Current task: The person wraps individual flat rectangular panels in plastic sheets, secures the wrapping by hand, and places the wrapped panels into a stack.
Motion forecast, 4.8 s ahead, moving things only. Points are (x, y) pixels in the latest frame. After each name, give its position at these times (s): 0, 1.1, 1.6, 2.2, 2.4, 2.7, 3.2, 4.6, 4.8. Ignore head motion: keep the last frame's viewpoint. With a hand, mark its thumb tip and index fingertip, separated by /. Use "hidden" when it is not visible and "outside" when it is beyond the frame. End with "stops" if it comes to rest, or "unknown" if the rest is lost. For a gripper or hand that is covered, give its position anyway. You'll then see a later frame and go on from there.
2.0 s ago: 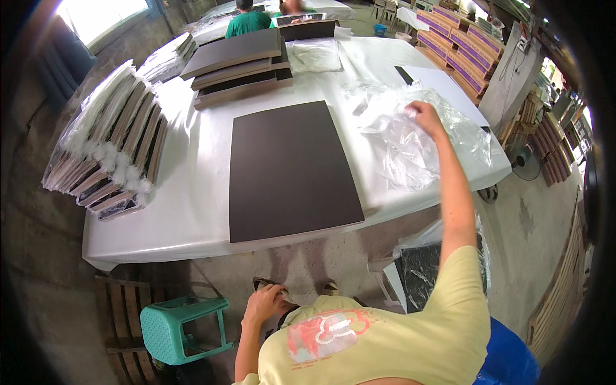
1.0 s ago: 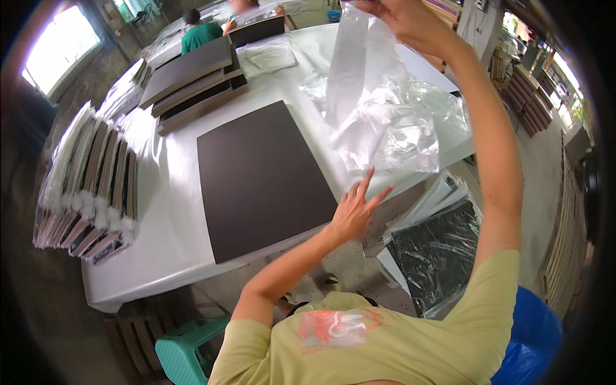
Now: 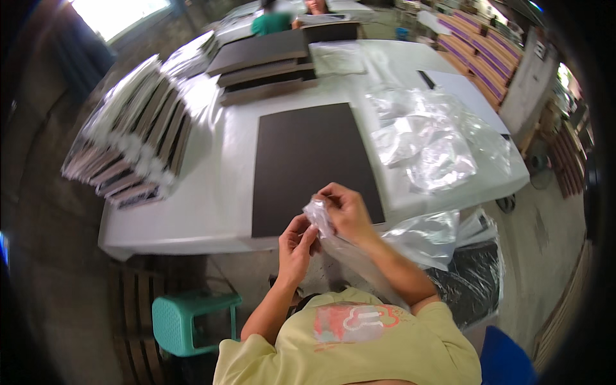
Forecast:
clear plastic bag: (371, 255) (290, 245) (301, 294) (293, 258) (301, 253) (298, 240) (302, 243) (293, 248) (287, 262)
left hand: (317, 229)/(318, 217) (281, 234)/(292, 230) (174, 324)/(171, 324) (308, 236)/(295, 209) (304, 228)/(298, 214) (287, 221)/(285, 222) (296, 218)/(297, 220) (260, 216)/(268, 221) (206, 226)/(212, 218)
right hand: (321, 200)/(321, 204) (301, 219)/(292, 208) (424, 222)/(427, 216) (311, 225)/(308, 219) (313, 220)/(315, 216) (309, 209)/(313, 211) (306, 210)/(309, 213) (318, 256)/(312, 241) (376, 281)/(349, 270)

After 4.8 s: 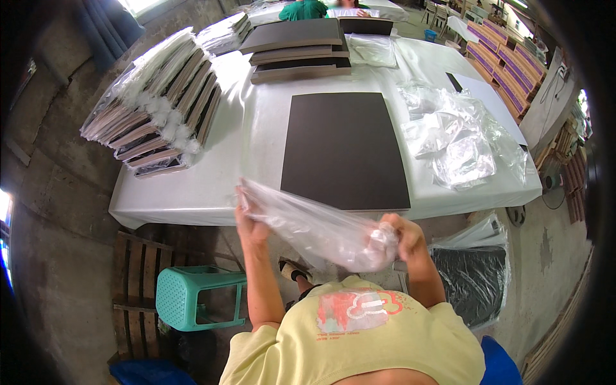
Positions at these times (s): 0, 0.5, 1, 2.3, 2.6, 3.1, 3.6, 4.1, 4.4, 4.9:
flat panel, dark on one side and white on the other: (343, 148) (343, 148) (343, 148) (343, 148) (343, 153) (340, 177) (346, 170) (350, 104) (351, 124) (348, 195)
clear plastic bag: (322, 231) (314, 245) (330, 223) (342, 212) (343, 208) (342, 237) (347, 203) (357, 67) (353, 48) (348, 151)
clear plastic bag: hidden hidden hidden hidden hidden hidden hidden (270, 219) (252, 237) (245, 246)
left hand: (237, 190)/(245, 182) (224, 225)/(240, 203) (224, 199)/(234, 192) (280, 213)/(273, 197) (280, 216)/(280, 203) (283, 244)/(281, 241) (243, 204)/(244, 193) (254, 118)/(248, 120) (248, 113)/(242, 119) (284, 198)/(279, 190)
right hand: (409, 257)/(384, 244) (417, 238)/(405, 226) (404, 254)/(390, 246) (410, 213)/(419, 196) (415, 213)/(421, 196) (419, 236)/(419, 230) (445, 202)/(447, 182) (435, 118)/(442, 116) (453, 105)/(466, 94) (418, 186)/(423, 182)

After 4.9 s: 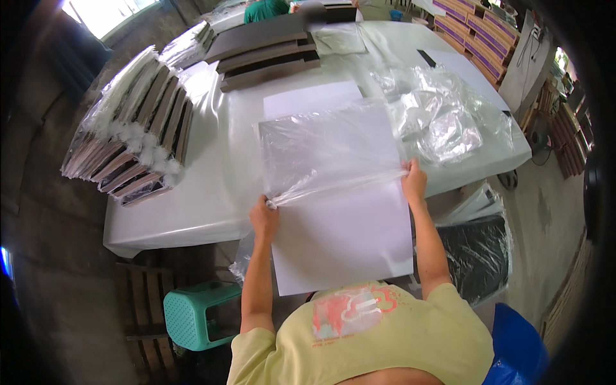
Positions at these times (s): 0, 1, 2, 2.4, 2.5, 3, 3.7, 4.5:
flat panel, dark on one side and white on the other: (337, 193) (343, 203) (467, 255) (473, 254) stops
clear plastic bag: (329, 149) (345, 203) (467, 255) (473, 254) stops
clear plastic bag: (243, 258) (285, 306) (343, 256) (341, 249) (340, 249) (328, 243) (334, 235) (322, 240)
left hand: (274, 204)/(267, 197) (285, 267)/(280, 265) (337, 224)/(352, 208) (306, 218)/(321, 187) (338, 224)/(331, 191) (318, 207)/(321, 214) (316, 219)/(321, 223) (253, 230)/(261, 210)
right hand: (407, 171)/(411, 167) (403, 226)/(403, 217) (461, 299)/(468, 302) (347, 222)/(348, 205) (335, 215)/(335, 207) (329, 208)/(331, 209) (349, 203)/(337, 214) (437, 222)/(418, 193)

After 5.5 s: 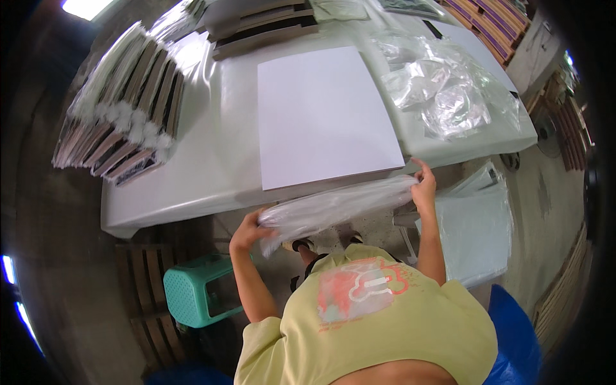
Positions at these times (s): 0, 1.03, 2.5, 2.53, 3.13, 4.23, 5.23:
flat panel, dark on one side and white on the other: (324, 116) (325, 156) (273, 44) (273, 44) (332, 161) (341, 172) (481, 232)
clear plastic bag: (337, 207) (341, 224) (267, 23) (263, 21) (319, 116) (341, 172) (481, 232)
left hand: (263, 225)/(263, 212) (271, 239)/(271, 232) (188, 101)/(186, 110) (189, 102)/(186, 113) (286, 174)/(272, 163) (285, 283)/(284, 269) (344, 258)/(348, 248)
right hand: (402, 181)/(409, 161) (413, 196)/(417, 191) (411, 48)/(411, 52) (416, 46)/(413, 50) (387, 143)/(394, 132) (433, 238)/(430, 233) (465, 289)/(467, 289)

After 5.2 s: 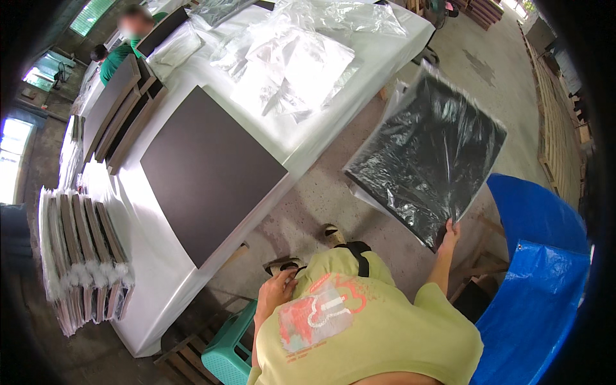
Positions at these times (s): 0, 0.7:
left hand: (296, 282)/(294, 271) (287, 292)/(282, 283)
right hand: (451, 218)/(454, 215) (331, 80)/(347, 76)

